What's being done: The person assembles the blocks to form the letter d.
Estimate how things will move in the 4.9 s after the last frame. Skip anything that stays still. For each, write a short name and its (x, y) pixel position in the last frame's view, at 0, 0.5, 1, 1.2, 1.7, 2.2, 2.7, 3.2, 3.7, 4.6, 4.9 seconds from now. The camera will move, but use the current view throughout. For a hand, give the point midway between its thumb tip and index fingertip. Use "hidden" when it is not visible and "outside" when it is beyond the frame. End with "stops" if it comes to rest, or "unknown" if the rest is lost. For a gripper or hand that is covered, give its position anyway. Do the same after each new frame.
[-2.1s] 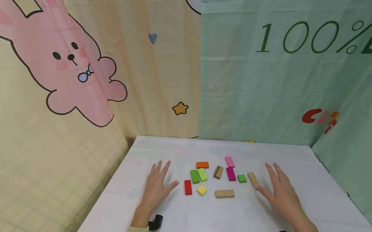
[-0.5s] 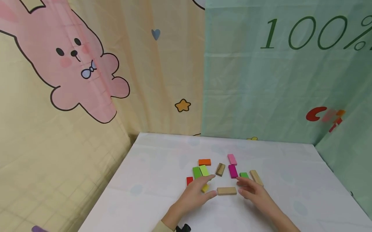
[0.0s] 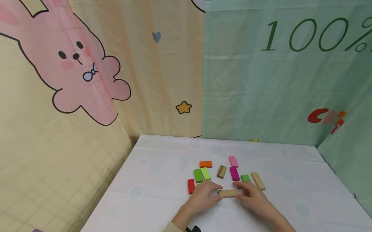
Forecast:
long plain wooden block: (229, 193) (229, 193) (228, 196) (228, 196) (229, 197) (230, 198) stops
left hand: (222, 195) (219, 198) (219, 202) (219, 203) (222, 206) (226, 207) (227, 207) stops
right hand: (233, 190) (234, 195) (233, 195) (232, 194) (231, 191) (232, 191) (228, 197) (227, 199) (227, 199) (257, 177) (259, 177)

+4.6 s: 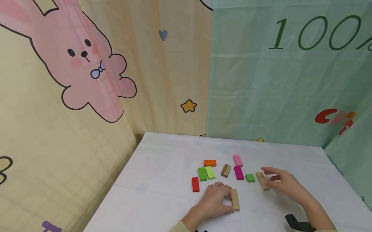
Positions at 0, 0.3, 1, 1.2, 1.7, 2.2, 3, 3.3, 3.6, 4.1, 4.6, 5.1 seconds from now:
long plain wooden block: (263, 181) (263, 181) (262, 180) (262, 179) (264, 184) (265, 178) (259, 172) (255, 170) (252, 169) (245, 169) (238, 172) (236, 175)
right hand: (262, 177) (264, 177) (261, 179) (261, 179) (263, 180) (264, 172) (257, 164) (254, 163) (251, 161) (244, 161) (236, 164) (234, 168)

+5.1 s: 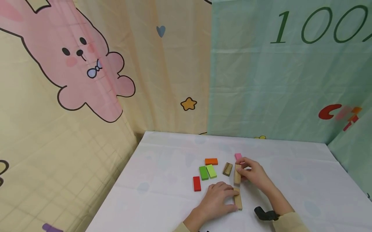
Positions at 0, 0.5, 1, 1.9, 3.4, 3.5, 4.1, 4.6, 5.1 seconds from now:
right hand: (236, 167) (234, 170) (234, 173) (232, 179) (233, 181) (235, 181) (243, 171) stops

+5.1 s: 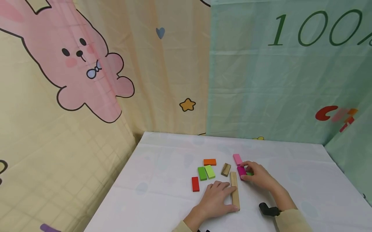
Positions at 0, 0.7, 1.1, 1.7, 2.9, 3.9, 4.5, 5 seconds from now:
magenta block: (242, 173) (243, 172) (243, 172) (243, 173) (240, 164) (234, 165) stops
right hand: (240, 173) (241, 173) (241, 173) (241, 170) (238, 161) (232, 162) (231, 164) (231, 165)

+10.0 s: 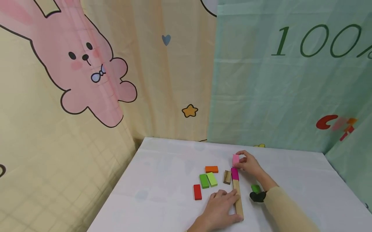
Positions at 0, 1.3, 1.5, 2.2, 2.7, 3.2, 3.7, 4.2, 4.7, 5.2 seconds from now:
left hand: (242, 209) (243, 210) (242, 210) (242, 210) (242, 210) (242, 209) (242, 209) (241, 202) (234, 191) (223, 179)
right hand: (234, 160) (234, 161) (233, 161) (233, 162) (233, 163) (233, 163) (234, 162) (237, 163) (236, 171) (237, 186)

